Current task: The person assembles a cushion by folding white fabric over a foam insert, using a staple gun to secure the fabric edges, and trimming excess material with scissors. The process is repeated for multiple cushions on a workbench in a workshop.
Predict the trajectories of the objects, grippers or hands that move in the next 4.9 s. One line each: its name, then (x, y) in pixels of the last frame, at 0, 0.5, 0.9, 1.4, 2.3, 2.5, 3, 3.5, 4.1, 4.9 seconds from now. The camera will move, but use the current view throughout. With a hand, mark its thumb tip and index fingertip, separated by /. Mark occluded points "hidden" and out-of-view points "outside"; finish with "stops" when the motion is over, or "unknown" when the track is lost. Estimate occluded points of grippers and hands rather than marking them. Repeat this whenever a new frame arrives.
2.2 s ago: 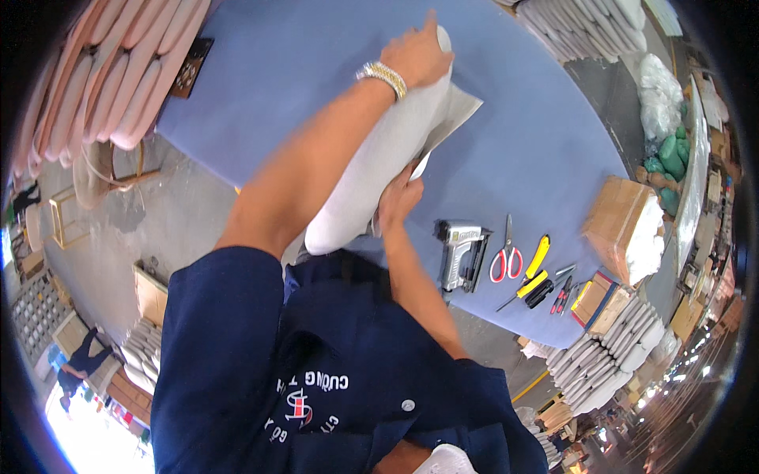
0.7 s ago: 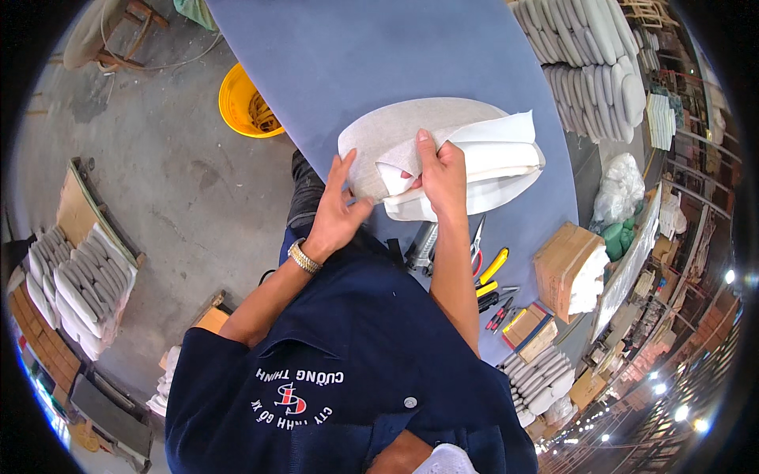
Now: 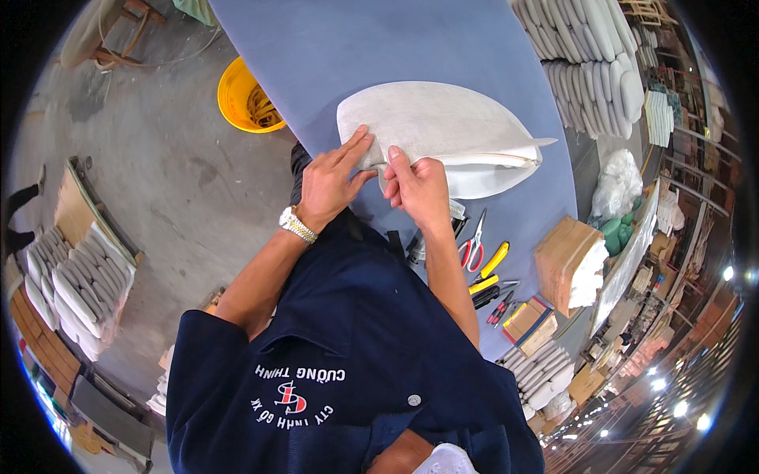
light gray fabric-covered cushion: (439, 135) (450, 135) (452, 128) (455, 124) (449, 105) (455, 106) (457, 124) stops
silver pneumatic staple gun: (434, 235) (434, 235) (434, 235) (434, 235) (434, 235) (434, 235) (438, 220) (467, 235) (429, 198) (419, 206)
left hand: (369, 178)/(369, 139) (401, 178)/(394, 140) (389, 172)/(394, 134) (384, 165)/(400, 136) (378, 137)/(357, 112) (385, 140)/(365, 111) (390, 147)/(378, 112) (395, 153)/(385, 115) (383, 163)/(388, 118) (379, 170)/(388, 122)
right hand: (392, 147)/(391, 180) (427, 150)/(421, 186) (420, 142)/(409, 174) (412, 143)/(406, 177) (379, 141)/(370, 144) (386, 145)/(374, 150) (429, 231)/(450, 223) (451, 235)/(451, 235) (408, 217)/(419, 200) (402, 218)/(412, 199)

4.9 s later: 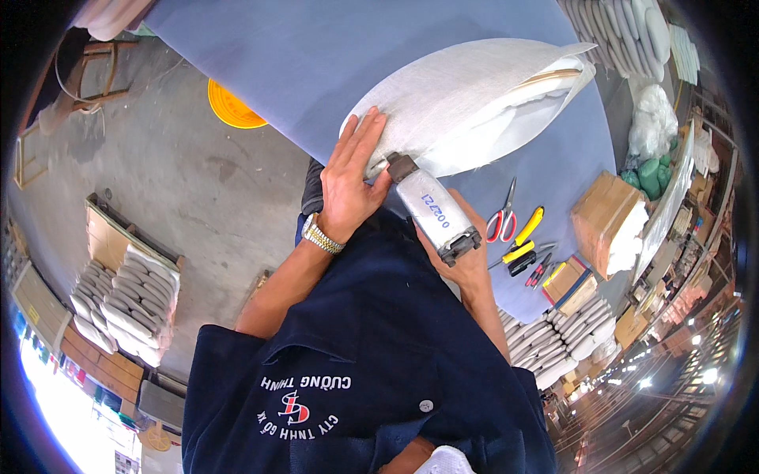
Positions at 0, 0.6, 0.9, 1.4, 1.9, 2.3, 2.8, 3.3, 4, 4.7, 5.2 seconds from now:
light gray fabric-covered cushion: (468, 102) (465, 106) (478, 99) (476, 88) (466, 99) (466, 110) (466, 118) (467, 118) (412, 177) (425, 187) (430, 198)
silver pneumatic staple gun: (433, 207) (427, 209) (424, 193) (430, 193) (460, 210) (473, 202) (475, 222) stops
left hand: (386, 167)/(383, 116) (381, 177)/(385, 121) (375, 165)/(365, 115) (366, 149)/(370, 110) (367, 156)/(363, 117) (376, 181)/(373, 127) (381, 189)/(384, 136) (376, 188)/(386, 140) (271, 253)/(268, 178) (483, 170)/(490, 135) (476, 178)/(491, 139)
right hand: (416, 222)/(425, 198) (412, 224)/(417, 193) (406, 205)/(416, 179) (405, 212)/(415, 184) (433, 222)/(448, 203) (481, 187)/(498, 179) (551, 123)/(554, 116) (560, 96)/(545, 107) (510, 174)/(491, 187) (476, 179)/(462, 172) (474, 205)/(466, 192)

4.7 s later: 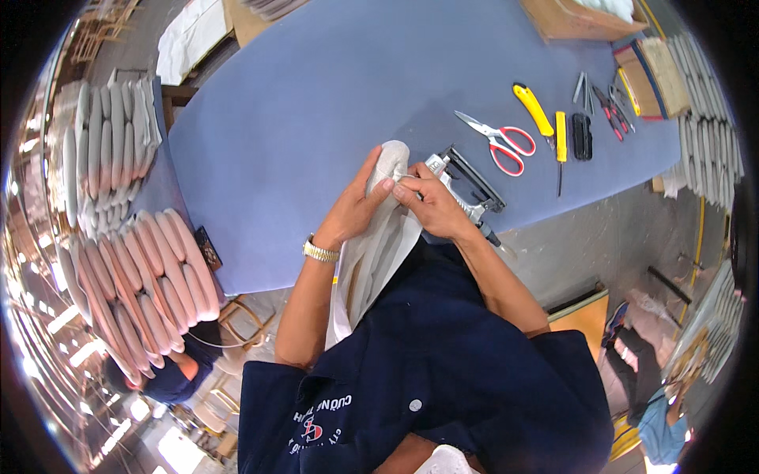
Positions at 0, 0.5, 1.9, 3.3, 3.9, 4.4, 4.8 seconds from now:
light gray fabric-covered cushion: (374, 243) (384, 244) (378, 245) (373, 229) (374, 237) (377, 230) (376, 227)
silver pneumatic staple gun: (463, 187) (463, 187) (465, 185) (475, 206) (446, 194) (446, 211) (450, 212)
left hand: (391, 181)/(377, 148) (398, 189)/(374, 155) (413, 189)/(387, 156) (405, 193)/(388, 155) (402, 204)/(380, 151) (401, 206)/(372, 166) (404, 208)/(376, 167)
right hand: (392, 194)/(391, 197) (422, 202)/(409, 202) (450, 210)/(456, 188) (451, 223)/(456, 204) (433, 213)/(438, 196) (438, 224)/(442, 208) (439, 226)/(442, 209)

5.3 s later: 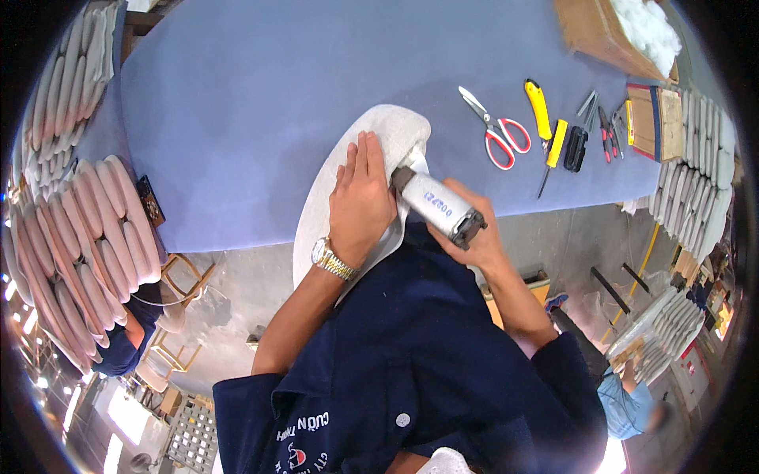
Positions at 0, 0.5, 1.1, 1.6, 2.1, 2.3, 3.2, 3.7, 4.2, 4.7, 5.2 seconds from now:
light gray fabric-covered cushion: (351, 199) (351, 200) (352, 207) (356, 199) (349, 195) (348, 196) (347, 198) (347, 185) (369, 195) (372, 181) (368, 175)
silver pneumatic staple gun: (438, 205) (436, 209) (429, 198) (428, 207) (428, 214) (427, 217) (422, 228) (398, 220) (453, 180) (450, 187) (448, 204)
left hand: (384, 184)/(368, 133) (383, 186)/(364, 133) (360, 162)/(348, 123) (378, 193)/(353, 145) (376, 198)/(352, 148) (374, 199)/(352, 149) (364, 200)/(351, 152) (341, 201)/(328, 161) (379, 171)/(373, 123) (395, 186)/(371, 133) (388, 189)/(363, 141)
right hand: (426, 217)/(434, 199) (424, 223)/(430, 205) (417, 210)/(419, 191) (418, 220)/(425, 203) (416, 227)/(421, 205) (416, 230)/(422, 211) (413, 241)/(417, 222) (396, 238)/(395, 207) (433, 201)/(438, 175) (432, 202)/(438, 184) (432, 215)/(440, 202)

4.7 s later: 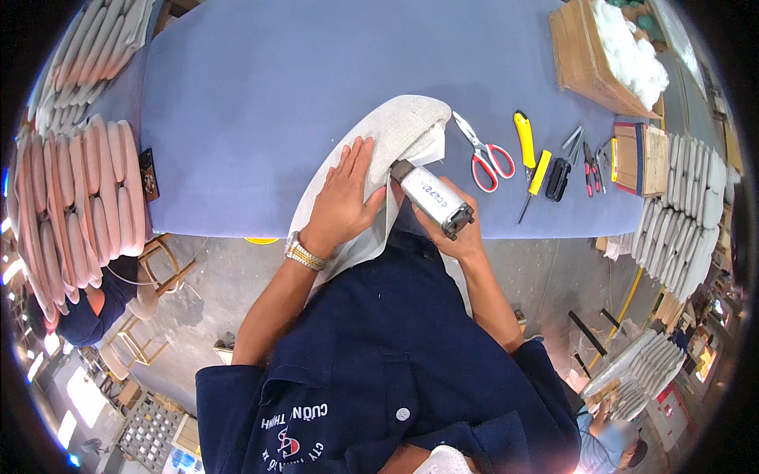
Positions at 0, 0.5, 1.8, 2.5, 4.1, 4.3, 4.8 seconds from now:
silver pneumatic staple gun: (433, 198) (429, 212) (425, 217) (418, 224) (408, 233) stops
left hand: (383, 191)/(368, 140) (376, 194)/(359, 145) (372, 196)/(356, 144) (372, 198)/(357, 140) (361, 216)/(337, 165) stops
right hand: (415, 210)/(422, 194) (413, 221)/(422, 209) (411, 226)/(415, 213) (406, 233)/(410, 218) (396, 240)/(402, 226) stops

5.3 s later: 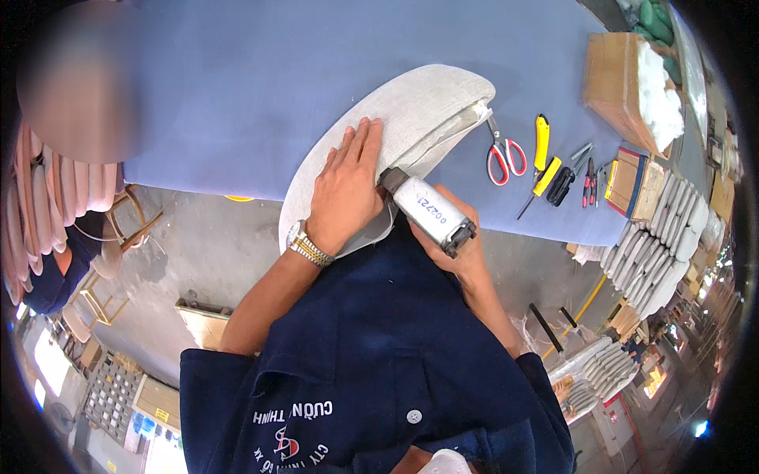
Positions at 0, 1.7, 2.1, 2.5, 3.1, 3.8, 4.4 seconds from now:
light gray fabric-covered cushion: (379, 147) (369, 150) (369, 144) (370, 148) (361, 159) (367, 151) (367, 150)
silver pneumatic staple gun: (428, 211) (425, 218) (426, 207) (423, 221) (422, 200) (414, 208) (412, 217)
left hand: (375, 186)/(378, 122) (370, 193)/(345, 139) (370, 188)/(348, 134) (366, 192)/(347, 135) (333, 152)/(337, 123) (359, 195)/(337, 140) (357, 200)/(334, 144)
right hand: (411, 218)/(417, 201) (411, 228)/(415, 212) (408, 220)/(413, 204) (409, 229)/(414, 212) (403, 218)/(408, 199) (400, 220)/(405, 202) (399, 230)/(402, 210)

